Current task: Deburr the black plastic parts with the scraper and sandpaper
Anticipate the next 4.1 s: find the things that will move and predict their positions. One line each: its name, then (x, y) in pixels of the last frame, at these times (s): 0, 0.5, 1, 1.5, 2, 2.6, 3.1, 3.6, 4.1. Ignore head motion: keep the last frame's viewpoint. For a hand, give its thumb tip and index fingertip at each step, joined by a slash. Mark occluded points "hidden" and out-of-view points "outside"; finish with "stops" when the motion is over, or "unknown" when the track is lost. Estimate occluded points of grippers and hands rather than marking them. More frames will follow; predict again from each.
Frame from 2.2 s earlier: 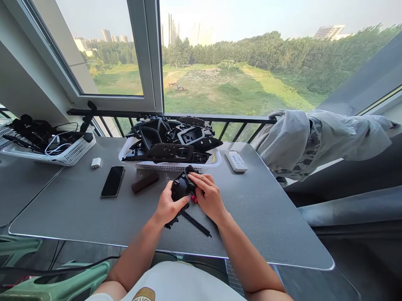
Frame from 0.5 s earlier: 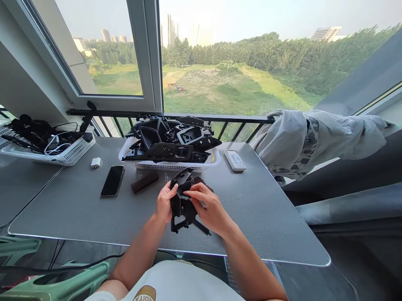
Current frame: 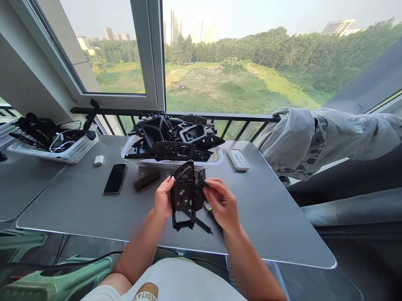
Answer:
black plastic switch bezel: (183, 196) (182, 198) (181, 196) (175, 190) (179, 196) (175, 193) (173, 193) (171, 192) (168, 190)
dark sandpaper piece: (201, 180) (205, 177) (194, 181) (183, 190) (192, 182) (178, 202) (176, 200) (171, 224) (183, 203)
right hand: (202, 188)/(197, 185) (202, 183)/(197, 181) (193, 195)/(184, 190) (188, 199)/(178, 195) (193, 193)/(183, 188) (181, 212)/(169, 207) (178, 210)/(166, 204) (184, 225)/(171, 227) (185, 219)/(171, 214)

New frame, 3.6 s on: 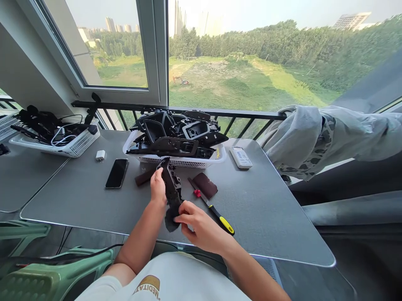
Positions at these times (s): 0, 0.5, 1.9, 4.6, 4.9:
black plastic switch bezel: (172, 188) (170, 186) (175, 192) (176, 209) (176, 208)
dark sandpaper piece: (172, 220) (185, 199) (191, 204) (213, 175) (213, 175)
left hand: (159, 167)/(161, 168) (160, 169)/(161, 173) (168, 173)/(169, 180) (174, 185)/(181, 187) (175, 186)/(179, 189)
right hand: (185, 221)/(172, 223) (186, 215)/(173, 209) (189, 208)/(185, 210) (200, 195)/(196, 181) (199, 193)/(196, 180)

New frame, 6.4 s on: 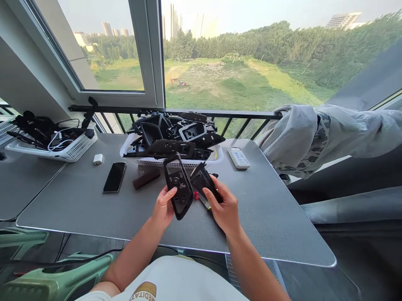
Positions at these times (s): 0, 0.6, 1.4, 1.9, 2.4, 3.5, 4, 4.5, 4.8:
black plastic switch bezel: (178, 186) (168, 181) (162, 182) (158, 191) (156, 196) (186, 198) (187, 196) (187, 198) (183, 198)
black caliper: (210, 186) (202, 195) (209, 190) (203, 194) (202, 195) (206, 185) (207, 187) (204, 189) (201, 188)
left hand: (178, 187)/(178, 184) (172, 186)/(169, 182) (172, 188)/(172, 184) (181, 193)/(180, 191) (181, 195)/(180, 193) (178, 185)/(180, 183) (177, 186)/(180, 182) (176, 186)/(180, 181) (171, 185)/(174, 183)
right hand: (205, 189)/(205, 176) (198, 198)/(198, 185) (204, 193)/(205, 184) (197, 197)/(198, 185) (196, 196)/(197, 184) (200, 187)/(200, 176) (202, 188)/(204, 177) (199, 189)/(199, 178) (197, 187)/(197, 178)

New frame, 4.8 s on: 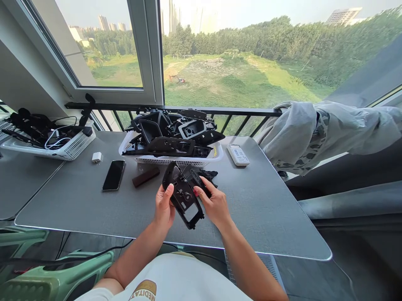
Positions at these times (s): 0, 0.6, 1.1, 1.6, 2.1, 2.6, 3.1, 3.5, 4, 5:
black plastic switch bezel: (183, 196) (171, 195) (173, 199) (177, 200) (189, 192) (293, 261) outside outside (308, 299) hidden
black caliper: (201, 186) (190, 209) (194, 210) stops
small red scraper: (195, 194) (193, 190) (191, 188) (187, 192) (191, 191) (195, 191) stops
left hand: (171, 183)/(174, 181) (165, 181)/(166, 179) (174, 183)/(171, 182) (186, 188)/(181, 187) (198, 192)/(193, 188) (322, 266)/(308, 256) outside outside outside (161, 156)/(151, 152)
right hand: (197, 185)/(197, 175) (188, 197)/(185, 190) (194, 186)/(191, 185) (187, 191)/(185, 193) (197, 189)/(196, 182) (312, 258)/(299, 236) outside unknown

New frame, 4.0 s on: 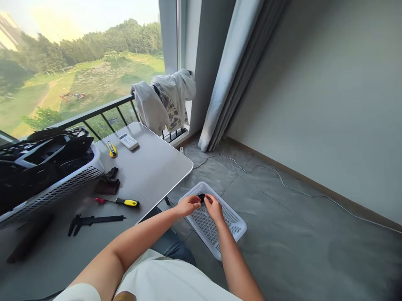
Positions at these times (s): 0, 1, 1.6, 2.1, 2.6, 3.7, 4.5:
black plastic switch bezel: (201, 199) hidden hidden hidden (183, 214) stops
black caliper: (93, 221) (93, 221) (80, 227) (98, 217) (71, 223) (77, 218) (77, 220)
black plastic handle bezel: hidden outside (18, 247) (10, 256) (33, 243) (24, 244) (15, 248)
left hand: (203, 204)/(202, 201) (5, 213)/outside (23, 242)/(39, 231) (18, 246)/(42, 228) (40, 230)/(61, 216) (35, 234)/(60, 222) (25, 242)/(56, 226)
right hand: (202, 193)/(203, 190) (44, 178)/(48, 180) (84, 231)/(88, 230) (106, 215)/(103, 216) (64, 229)/(91, 220) (75, 220)/(79, 208) (82, 219)/(80, 214)

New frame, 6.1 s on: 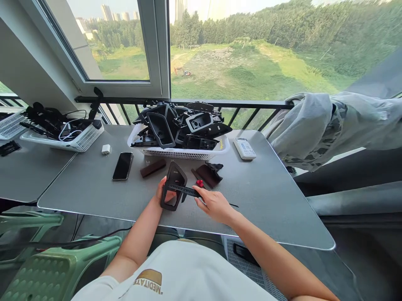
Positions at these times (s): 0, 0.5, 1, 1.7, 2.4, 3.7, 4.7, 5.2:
black caliper: (192, 192) (185, 206) (184, 210) (183, 210) (193, 186) (193, 188) (199, 192) (199, 192)
left hand: (167, 173)/(178, 178) (168, 171)/(181, 178) (165, 171)/(179, 179) (166, 173)/(176, 176) (166, 172)/(176, 176) (168, 173)/(178, 172) (155, 181)/(164, 171) (154, 181)/(162, 171)
right hand: (196, 197)/(192, 187) (189, 211)/(195, 212) (187, 215)/(191, 214) (187, 215)/(185, 205) (194, 192)/(193, 185) (193, 193)/(191, 184) (200, 199)/(199, 189) (200, 199)/(200, 188)

